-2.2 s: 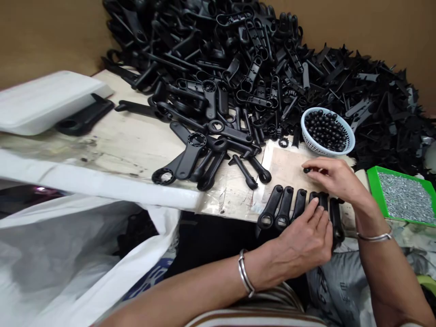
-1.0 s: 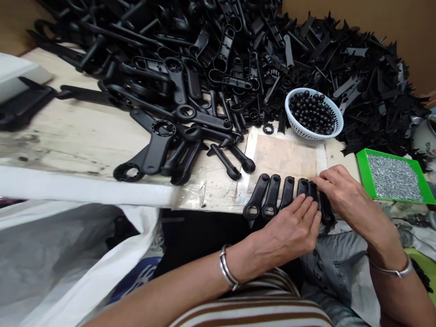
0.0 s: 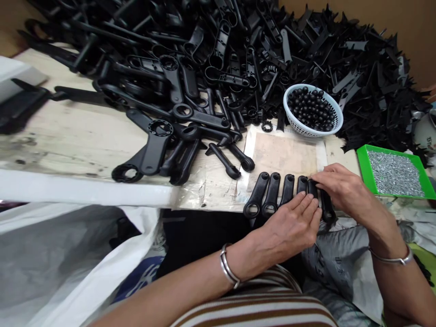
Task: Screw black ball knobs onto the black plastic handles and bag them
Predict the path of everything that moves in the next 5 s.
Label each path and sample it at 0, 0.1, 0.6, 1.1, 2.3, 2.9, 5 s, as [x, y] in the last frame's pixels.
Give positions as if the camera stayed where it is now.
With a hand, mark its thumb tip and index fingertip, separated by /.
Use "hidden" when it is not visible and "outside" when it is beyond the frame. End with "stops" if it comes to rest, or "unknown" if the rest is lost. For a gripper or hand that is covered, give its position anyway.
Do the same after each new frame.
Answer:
right hand: [320, 186]/[311, 189] [319, 185]/[311, 187] [320, 185]/[313, 188] [319, 185]/[312, 181] [317, 182]/[311, 177] [315, 184]/[314, 189] [306, 113]/[300, 109]

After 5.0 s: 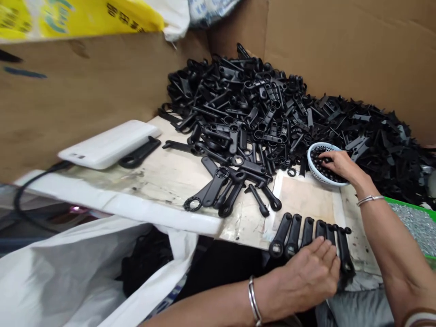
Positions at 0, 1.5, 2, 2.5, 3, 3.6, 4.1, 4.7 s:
handful of black ball knobs: [327, 161] [308, 195] stops
black ball knob: hidden [329, 200] [332, 201] [343, 208] [346, 215] [325, 223] [323, 223] [327, 221]
right hand: [322, 162]/[317, 158] [337, 200]/[331, 199] [333, 204]/[328, 200] [343, 212]/[339, 203] [346, 219]/[341, 211] [329, 226]/[323, 221] [329, 225]/[321, 220] [328, 210]/[323, 207]

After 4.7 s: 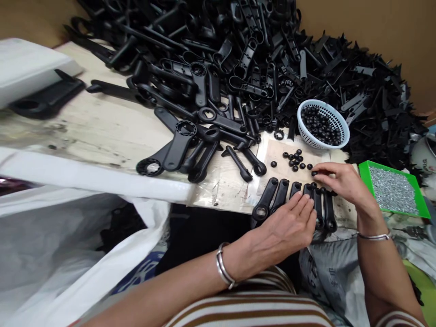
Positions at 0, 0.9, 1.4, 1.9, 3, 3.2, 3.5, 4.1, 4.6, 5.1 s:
black ball knob: [314, 173] [302, 185] stops
left hand: [308, 222]/[314, 210] [295, 219]/[302, 208] stops
right hand: [316, 176]/[311, 172] [306, 188]/[299, 182] [303, 188]/[297, 183] [301, 188]/[296, 182] [300, 189]/[297, 180] [299, 189]/[296, 179] [299, 188]/[294, 184] [302, 189]/[294, 185] [303, 188]/[293, 184] [304, 190]/[298, 181]

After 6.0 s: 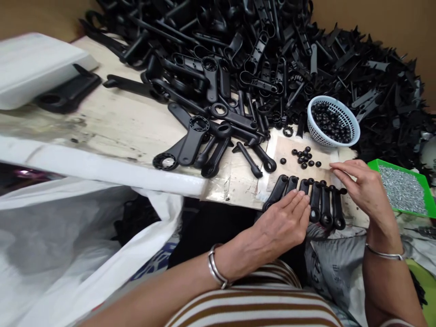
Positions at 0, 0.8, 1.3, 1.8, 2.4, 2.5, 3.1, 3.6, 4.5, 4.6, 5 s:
black ball knob: [318, 163] [329, 167] [327, 173] [295, 180] [293, 180] [293, 181] hidden hidden hidden hidden hidden
black ball knob: [283, 161] [283, 161] [283, 161] [283, 161] [283, 161] [283, 161] [287, 161] [294, 171] [285, 181] stops
left hand: [303, 215]/[310, 206] [289, 209]/[297, 201] [289, 212]/[296, 202] [289, 212]/[295, 200] [289, 211]/[295, 199] [288, 211]/[295, 199] stops
right hand: [333, 172]/[326, 167] [329, 170]/[326, 162] [328, 176]/[324, 168] [301, 182]/[295, 179] [298, 183]/[299, 188] [297, 183]/[299, 186] [286, 164]/[283, 167] [295, 171]/[287, 169] [288, 179]/[292, 187] stops

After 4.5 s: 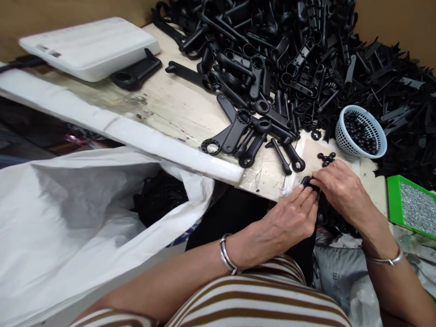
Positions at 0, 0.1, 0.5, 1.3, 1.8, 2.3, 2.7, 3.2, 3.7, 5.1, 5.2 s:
black ball knob: [310, 182] [309, 181] [309, 182] [324, 182] stops
black ball knob: hidden hidden hidden [318, 156] [322, 154] [332, 178] [314, 181] [310, 181] [307, 182] [313, 179] [313, 179]
right hand: [315, 180]/[317, 189] [315, 180]/[317, 189] [313, 180]/[317, 189] [373, 197]/[366, 192] [320, 158]/[315, 156] [330, 182]/[330, 171] [320, 184]/[312, 178] [317, 183]/[312, 184] [316, 186]/[309, 188] [392, 227]/[386, 217] [390, 230]/[382, 221]

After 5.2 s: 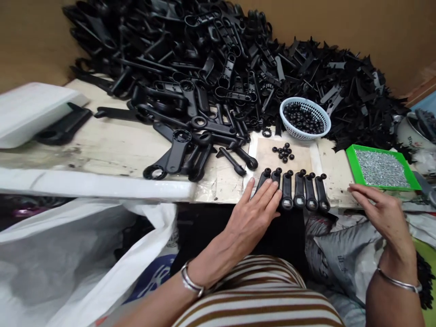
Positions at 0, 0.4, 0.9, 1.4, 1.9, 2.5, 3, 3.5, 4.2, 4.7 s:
bunch of small silver screws: hidden hidden hidden [374, 173] [324, 228] [302, 231] [303, 231] [301, 227] [297, 221] [304, 227]
single small silver screw: hidden hidden hidden hidden hidden hidden [318, 224] [327, 209] [312, 223] [321, 177]
left hand: [276, 208]/[282, 194] [294, 218]/[301, 206] [320, 255]/[319, 258] [323, 225]/[332, 236] [312, 211]/[329, 224] [305, 207]/[324, 213] [309, 208]/[325, 213] [315, 211]/[321, 212] [317, 217]/[311, 227] [320, 223]/[312, 232]
right hand: [354, 194]/[349, 188] [374, 174]/[367, 168] [363, 172]/[359, 170] [372, 171]/[373, 169] [334, 229]/[323, 225] [330, 231]/[322, 227] [324, 226]/[323, 232] [330, 209]/[331, 216] [320, 222]/[316, 224] [320, 181]/[318, 173]

